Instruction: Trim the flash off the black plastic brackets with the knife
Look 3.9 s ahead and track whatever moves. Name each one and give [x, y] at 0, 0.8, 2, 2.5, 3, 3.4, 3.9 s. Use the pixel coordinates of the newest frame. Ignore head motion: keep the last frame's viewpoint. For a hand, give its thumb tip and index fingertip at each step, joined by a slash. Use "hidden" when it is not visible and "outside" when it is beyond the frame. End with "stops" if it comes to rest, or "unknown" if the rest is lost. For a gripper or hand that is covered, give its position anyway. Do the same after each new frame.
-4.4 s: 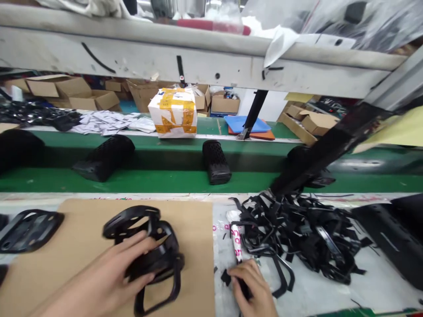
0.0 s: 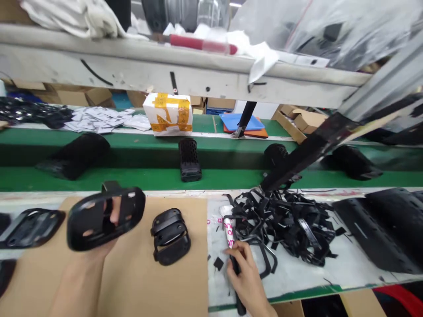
black plastic bracket with handle: [106, 217] [144, 254] [132, 247] stops
black plastic bracket: [172, 245] [172, 245] [172, 245] [172, 245] [172, 245] [186, 242] [204, 225]
hammer with white taped head and black grip: [231, 247] [238, 240] stops
left hand: [102, 189]/[109, 205] [136, 248]/[139, 240] unknown
right hand: [235, 258]/[227, 252] [218, 279]/[202, 253] unknown

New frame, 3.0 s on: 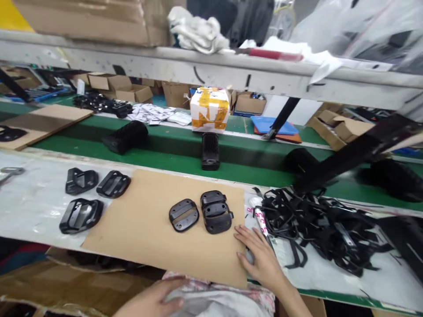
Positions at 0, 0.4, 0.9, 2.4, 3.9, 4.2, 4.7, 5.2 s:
black plastic bracket: [217, 217] [222, 219] [239, 207] [232, 190] [233, 203] [235, 200] [237, 204] [250, 203]
black U-shaped plastic handle strip: hidden hidden hidden [239, 217] [239, 200] [238, 197] [230, 201] [240, 194]
left hand: [184, 290]/[190, 276] [229, 221]/[227, 213] [248, 194]/[246, 198] [230, 178]/[229, 188] [228, 184]/[230, 196] [228, 184]/[230, 195] [231, 187]/[230, 197] [237, 192]/[239, 204]
right hand: [241, 251]/[233, 237] [266, 219]/[263, 219] [278, 186]/[284, 197] [245, 227]/[241, 223] [246, 200]/[243, 192] [232, 200]/[239, 182] [237, 205]/[238, 187] [252, 202]/[253, 188]

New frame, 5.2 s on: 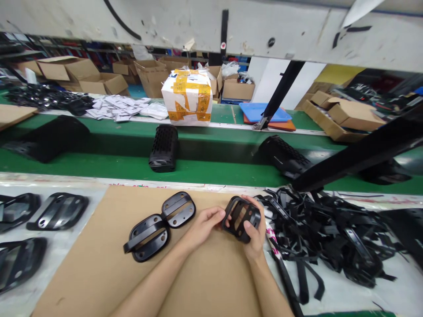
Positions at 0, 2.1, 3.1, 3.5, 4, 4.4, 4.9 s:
black plastic bracket: [243, 219] [230, 211] [231, 215] [230, 214] [222, 209] [219, 204] [218, 203]
hammer with white taped head and black grip: [276, 251] [276, 251] [284, 234] [292, 232] [277, 240] [263, 288] [267, 264]
black U-shaped plastic handle strip: [230, 210] [217, 197] [221, 201] [219, 199] [210, 195] [205, 193] [204, 192]
left hand: [225, 210]/[229, 222] [223, 208]/[216, 213] [224, 210]/[222, 210] [222, 207]/[221, 209] [222, 205]/[217, 206] [219, 202]/[213, 203] [219, 203]/[213, 201]

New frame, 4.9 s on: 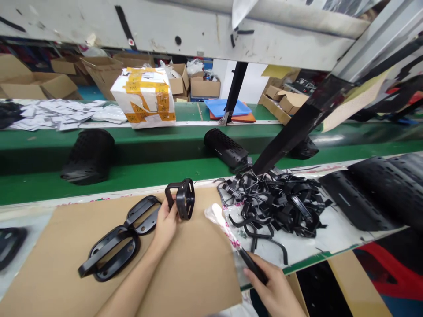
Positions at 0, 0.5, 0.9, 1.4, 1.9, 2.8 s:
black plastic bracket: [185, 199] [205, 213] [197, 209] [201, 232] [196, 230] [186, 216]
hammer with white taped head and black grip: [235, 243] [242, 221] [222, 243] [227, 233] [225, 234] [221, 236]
black U-shaped plastic handle strip: [169, 192] [196, 208] [187, 203] [191, 221] [184, 224] [172, 212]
left hand: [184, 199]/[181, 199] [188, 211]/[194, 209] [185, 200]/[190, 197] [185, 219]/[193, 206] [184, 221]/[193, 204] [168, 212]/[174, 197]
right hand: [246, 264]/[239, 251] [244, 248]/[241, 240] [218, 271]/[213, 260] [223, 262]/[221, 255] unknown

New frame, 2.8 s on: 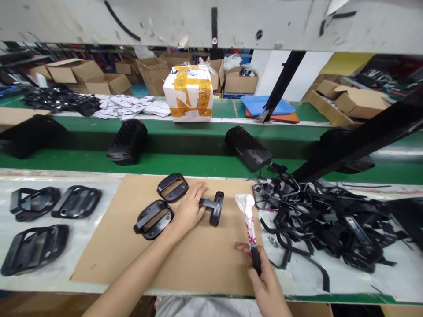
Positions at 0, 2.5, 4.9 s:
hammer with white taped head and black grip: [252, 237] [228, 239] [244, 251]
right hand: [250, 264]/[243, 248] [235, 254]/[239, 236] [240, 264]/[236, 252]

